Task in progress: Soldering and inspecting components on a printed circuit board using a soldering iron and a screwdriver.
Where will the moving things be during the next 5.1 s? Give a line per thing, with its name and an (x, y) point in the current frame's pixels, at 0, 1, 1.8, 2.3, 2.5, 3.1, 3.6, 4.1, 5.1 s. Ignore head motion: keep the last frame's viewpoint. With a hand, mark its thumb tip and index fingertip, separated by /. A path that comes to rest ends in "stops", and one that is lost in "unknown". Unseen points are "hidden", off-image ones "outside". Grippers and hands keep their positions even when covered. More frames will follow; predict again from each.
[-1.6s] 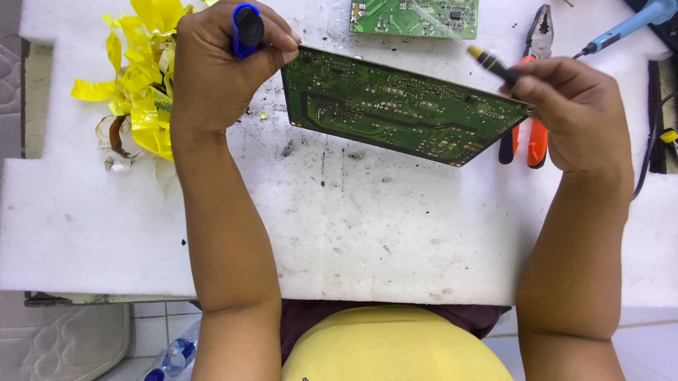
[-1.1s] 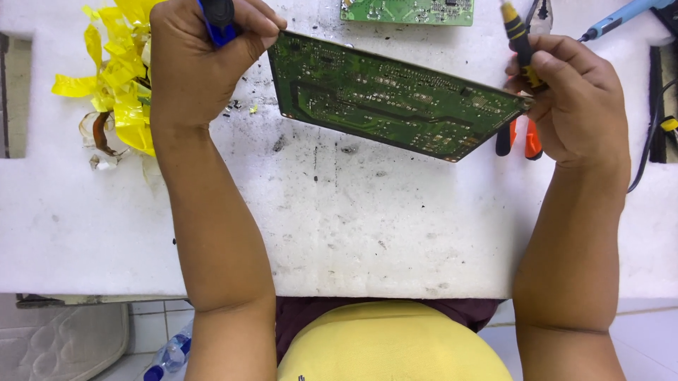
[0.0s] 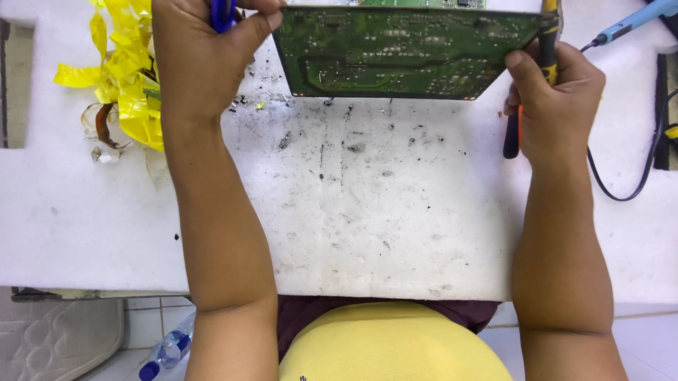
blue and silver desoldering pump: (222, 13) (304, 21) (286, 16) (312, 5) (331, 6) (337, 30) (357, 25) (290, 44) (422, 13)
black and yellow screwdriver: (549, 32) (497, 34) (496, 51) (494, 61) (524, 61) (500, 73) (497, 75) (496, 76) (519, 57)
left hand: (278, 7)/outside (319, 26)/outside (305, 10)/(290, 4) outside outside (341, 0)/outside (375, 16)/outside outside/(311, 40) outside
right hand: (514, 52)/(521, 64) (480, 57)/(483, 67) (489, 72)/(499, 51) (515, 65)/(528, 59) (574, 43)/(568, 49) (536, 52)/(540, 53) (530, 59)/(536, 57) (532, 59)/(535, 58) (555, 48)/(559, 47)

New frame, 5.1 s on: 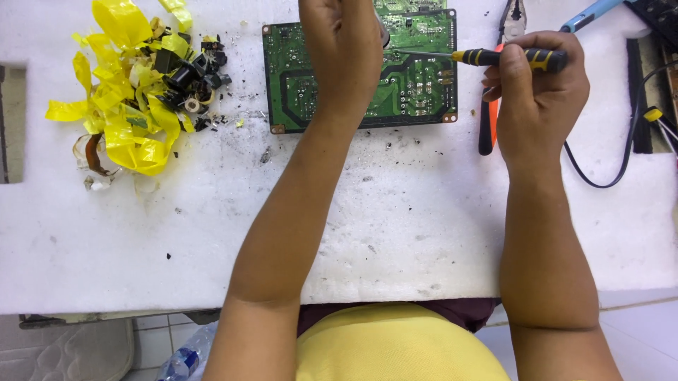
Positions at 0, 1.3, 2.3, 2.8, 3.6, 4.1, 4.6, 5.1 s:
blue and silver desoldering pump: (377, 26) (362, 28) (386, 34) (400, 25) (279, 35) (272, 56) (265, 76) (260, 39)
black and yellow screwdriver: (481, 57) (479, 58) (515, 68) (515, 65) (412, 84) (450, 53) (431, 63) (406, 87)
left hand: outside/(370, 5) outside/(376, 17) (369, 8)/(388, 9) (420, 15)/(423, 14) outside/(308, 28) (276, 1)/(277, 28) outside/(249, 30) (247, 10)/outside
right hand: (513, 46)/(518, 45) (507, 49)/(515, 46) (558, 45)/(560, 50) (562, 43)/(563, 48) (444, 77)/(449, 70) (487, 48)/(487, 47) (465, 58)/(464, 56) (431, 92)/(438, 79)

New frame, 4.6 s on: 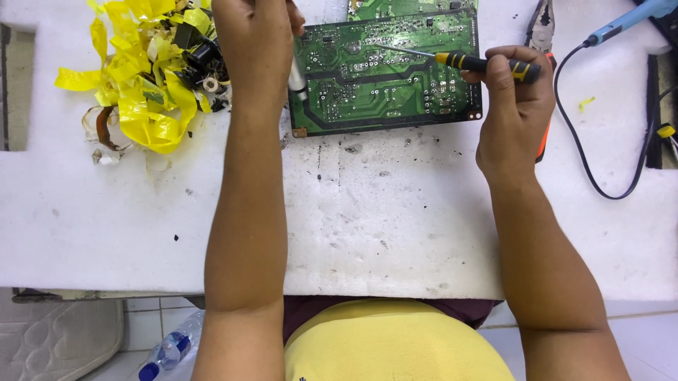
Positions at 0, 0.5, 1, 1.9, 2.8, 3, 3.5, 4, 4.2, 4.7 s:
blue and silver desoldering pump: (293, 61) (296, 23) (316, 22) (275, 39) (310, 24) (315, 24) (324, 17) (330, 16) (324, 15) (275, 46)
black and yellow screwdriver: (462, 62) (436, 85) (435, 83) (434, 85) (450, 81) (450, 81) (442, 85) (439, 86) (435, 86) (424, 96)
left hand: outside/(282, 13) outside outside outside/(259, 19) outside outside (339, 2)/outside (351, 3)/outside (339, 4)/outside outside/(266, 23)
right hand: (497, 60)/(496, 58) (461, 92)/(469, 80) (459, 90)/(468, 80) (459, 93)/(469, 82) (475, 88)/(484, 77) (473, 89)/(483, 77) (467, 91)/(476, 80) (465, 93)/(473, 81) (461, 94)/(470, 82) (452, 103)/(459, 90)

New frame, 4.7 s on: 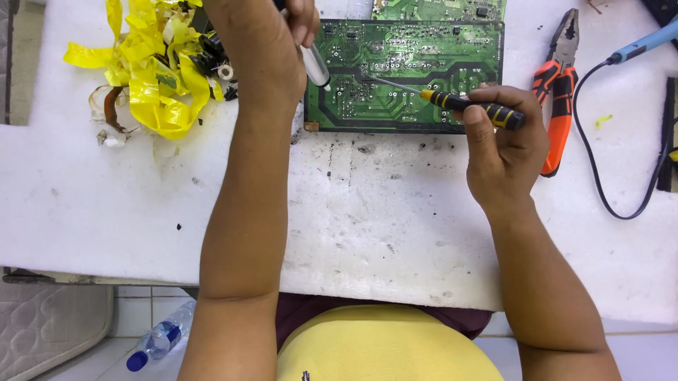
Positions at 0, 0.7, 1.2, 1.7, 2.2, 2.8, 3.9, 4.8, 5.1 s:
blue and silver desoldering pump: (300, 37) (326, 41) (340, 43) (333, 29) (310, 47) (319, 27) (305, 32) (329, 66) (335, 73)
black and yellow screwdriver: (446, 101) (432, 107) (433, 107) (433, 105) (430, 105) (443, 100) (431, 110) (425, 112) (424, 112)
left hand: outside/(293, 12) outside/(315, 5) outside outside/(352, 2) outside outside outside/(325, 5) outside/(294, 25) outside/(319, 20)
right hand: (474, 109)/(483, 97) (456, 117)/(464, 103) (457, 117)/(465, 103) (457, 118)/(466, 103) (453, 117)/(462, 102) (468, 110)/(477, 98) (456, 122)/(465, 107) (448, 124)/(457, 110) (448, 124)/(456, 110)

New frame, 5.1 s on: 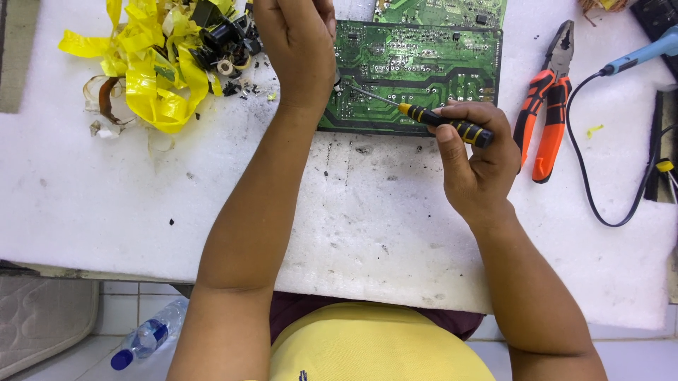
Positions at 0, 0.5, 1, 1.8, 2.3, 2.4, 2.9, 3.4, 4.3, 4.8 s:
blue and silver desoldering pump: (336, 72) (315, 49) (288, 19) (370, 35) (387, 46) (393, 48) (370, 41) (342, 50) (367, 45) (374, 15)
black and yellow screwdriver: (423, 114) (426, 112) (481, 84) (498, 106) (507, 104) (508, 104) (503, 105) (469, 113) (465, 112) (457, 112)
left hand: outside/(322, 19) outside/(379, 1) outside/(292, 4) outside (393, 14)/(400, 12) (409, 21)/(409, 14) outside/(393, 29) outside/(330, 16) (382, 6)/(384, 11) (400, 13)/(401, 13)
right hand: (446, 127)/(454, 114) (451, 123)/(457, 110) (512, 95)/(518, 86) (543, 91)/(535, 91) (558, 90)/(547, 94) (558, 91)/(548, 93) (546, 93)/(540, 93) (509, 105)/(503, 101) (501, 105)/(500, 100) (493, 107)/(491, 103)

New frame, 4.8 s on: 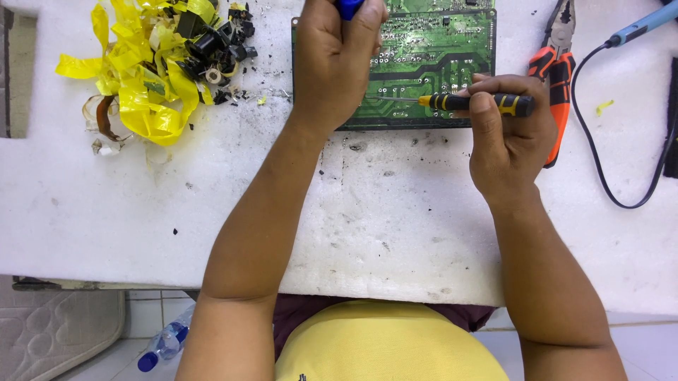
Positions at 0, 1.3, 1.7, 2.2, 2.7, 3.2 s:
blue and silver desoldering pump: (349, 11) (328, 54) (338, 16) (323, 12) (299, 70) (300, 27)
black and yellow screwdriver: (447, 102) (436, 110) (438, 110) (441, 105) (456, 99) (454, 89)
left hand: (374, 5)/(376, 5) outside/(331, 23) outside/(366, 13) outside/(356, 11) outside/(283, 21) outside
right hand: (483, 94)/(482, 89) (469, 105)/(472, 96) (470, 103)/(471, 94) (475, 99)/(477, 92) (494, 91)/(493, 85) (489, 96)/(491, 84)

